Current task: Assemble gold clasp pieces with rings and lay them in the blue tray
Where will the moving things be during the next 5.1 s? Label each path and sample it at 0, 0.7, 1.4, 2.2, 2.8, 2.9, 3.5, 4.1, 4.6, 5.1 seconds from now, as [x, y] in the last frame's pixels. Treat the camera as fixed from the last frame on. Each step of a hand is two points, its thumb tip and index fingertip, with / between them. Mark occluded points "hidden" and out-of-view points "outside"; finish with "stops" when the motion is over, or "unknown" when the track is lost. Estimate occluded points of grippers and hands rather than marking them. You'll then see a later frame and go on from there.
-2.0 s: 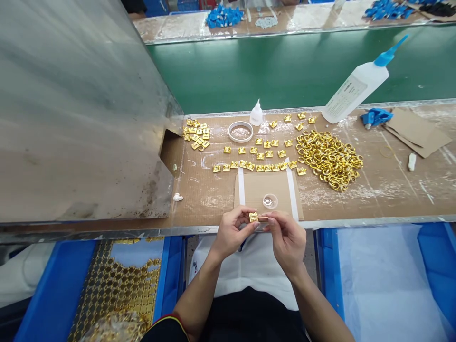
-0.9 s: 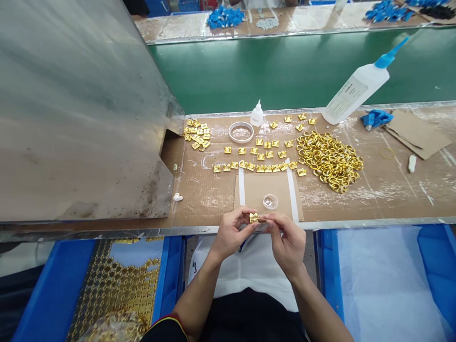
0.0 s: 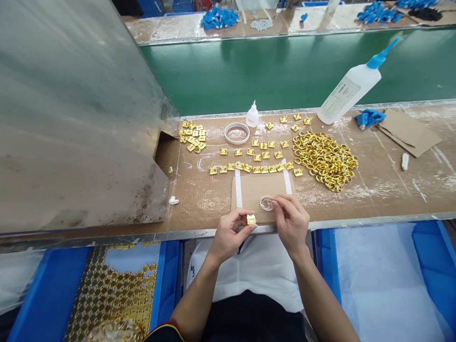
thin applicator stick: [270, 200] [280, 206] [260, 218] stops
right hand: [275, 200]/[267, 201] [291, 203]/[283, 204] [268, 217]/[260, 216] [266, 216]/[259, 216] [267, 216]/[261, 216] [267, 216]/[261, 216] [268, 216]/[262, 217] [269, 215]/[262, 217] [268, 216]/[261, 219] [268, 217]/[260, 220]

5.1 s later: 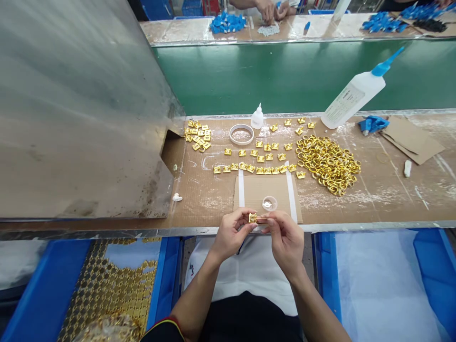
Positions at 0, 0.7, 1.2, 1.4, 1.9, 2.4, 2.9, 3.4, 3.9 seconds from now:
square gold clasp piece: [252, 218] [252, 218] [252, 218] [252, 218] [251, 218] [226, 250] [168, 287] [107, 324] [84, 339]
thin applicator stick: [261, 218] [261, 218] [261, 219] [260, 218] [278, 207] hidden hidden hidden hidden
left hand: [258, 223]/[257, 215] [258, 223]/[256, 215] [257, 223]/[257, 215] [256, 223]/[257, 215] [256, 224]/[255, 215] [229, 257]/[229, 244] [171, 294]/[174, 278] [104, 335]/[118, 309] outside/[102, 315]
right hand: [270, 217]/[262, 220] [270, 217]/[261, 221] [267, 218]/[259, 220] [268, 218]/[259, 219] [286, 208]/[279, 206] [290, 207]/[294, 194] [144, 265]/[137, 269] [57, 205]/[70, 195] [11, 249]/[20, 241]

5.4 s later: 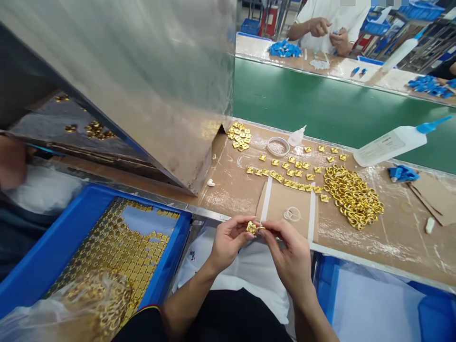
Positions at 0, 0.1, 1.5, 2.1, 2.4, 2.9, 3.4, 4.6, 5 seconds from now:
square gold clasp piece: [252, 228] [253, 228] [232, 235] [234, 241] [239, 233] [238, 233] [240, 233] [236, 234] [234, 233]
gold ring: [259, 228] [258, 227] [240, 236] [250, 250] [251, 252] [255, 242] [245, 231] [239, 233] [236, 234]
left hand: [255, 234]/[255, 219] [257, 234]/[258, 220] [232, 244]/[235, 232] [229, 247]/[236, 231] [239, 243]/[241, 223] [237, 241]/[241, 223] [242, 241]/[244, 223] [239, 243]/[240, 225] [233, 237]/[235, 228]
right hand: [263, 229]/[257, 227] [261, 229]/[256, 229] [244, 233]/[239, 234] [251, 245]/[246, 246] [252, 248]/[248, 247] [256, 239]/[254, 238] [250, 233]/[244, 231] [243, 233]/[238, 239] [240, 233]/[235, 238]

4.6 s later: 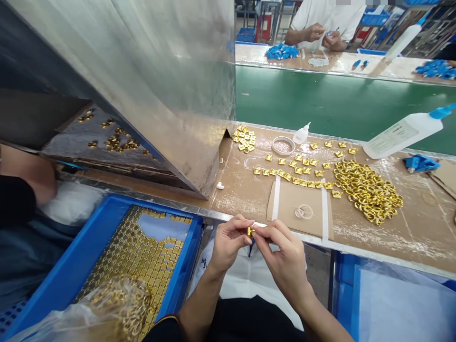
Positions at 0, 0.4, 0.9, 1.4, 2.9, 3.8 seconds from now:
square gold clasp piece: [249, 232] [247, 232] [246, 229] [246, 228] [241, 237] [241, 235]
left hand: [253, 241]/[252, 224] [246, 235]/[248, 227] [247, 232]/[250, 232] [245, 224]/[249, 233] [240, 231]/[245, 240] [253, 230]/[243, 234]
right hand: [256, 231]/[252, 238] [253, 231]/[249, 236] [254, 228]/[248, 231] [258, 229]/[243, 221] [255, 240]/[249, 243] [252, 238]/[248, 241]

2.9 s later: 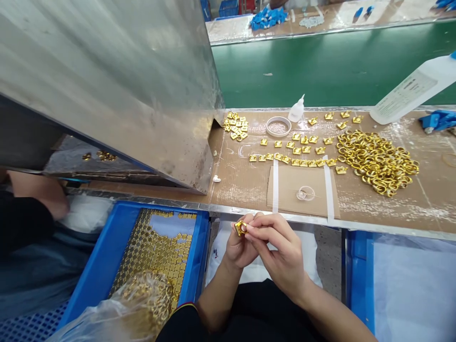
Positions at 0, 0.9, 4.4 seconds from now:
square gold clasp piece: [239, 228] [239, 227] [162, 164]
gold ring: [243, 227] [243, 226] [171, 158]
left hand: [236, 223]/[245, 230] [249, 221]/[241, 225] [155, 150]/[176, 178]

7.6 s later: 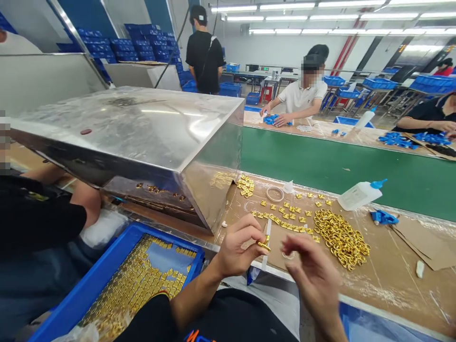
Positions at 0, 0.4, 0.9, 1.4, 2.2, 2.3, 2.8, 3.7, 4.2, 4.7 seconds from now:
square gold clasp piece: [264, 246] [280, 248] [276, 242] [264, 219] [261, 222] [262, 224] [276, 243] hidden hidden hidden
gold ring: [266, 240] [281, 239] [279, 237] [268, 220] [266, 222] [266, 224] [280, 241] hidden hidden hidden
left hand: [269, 247]/[269, 250] [281, 248]/[288, 249] [282, 244]/[277, 245] [272, 215]/[264, 227] [267, 219]/[265, 225] [267, 220]/[265, 227] [280, 245]/[272, 250] [256, 241]/[249, 244] [246, 250]/[238, 258] [227, 275]/[224, 282]
right hand: [281, 258]/[278, 240] [282, 251]/[277, 239] [278, 247]/[277, 237] [268, 227]/[269, 218] [268, 228]/[267, 220] [269, 230]/[267, 221] [281, 244]/[275, 228] [319, 248]/[322, 244] [321, 253]/[323, 246] [320, 254]/[323, 250]

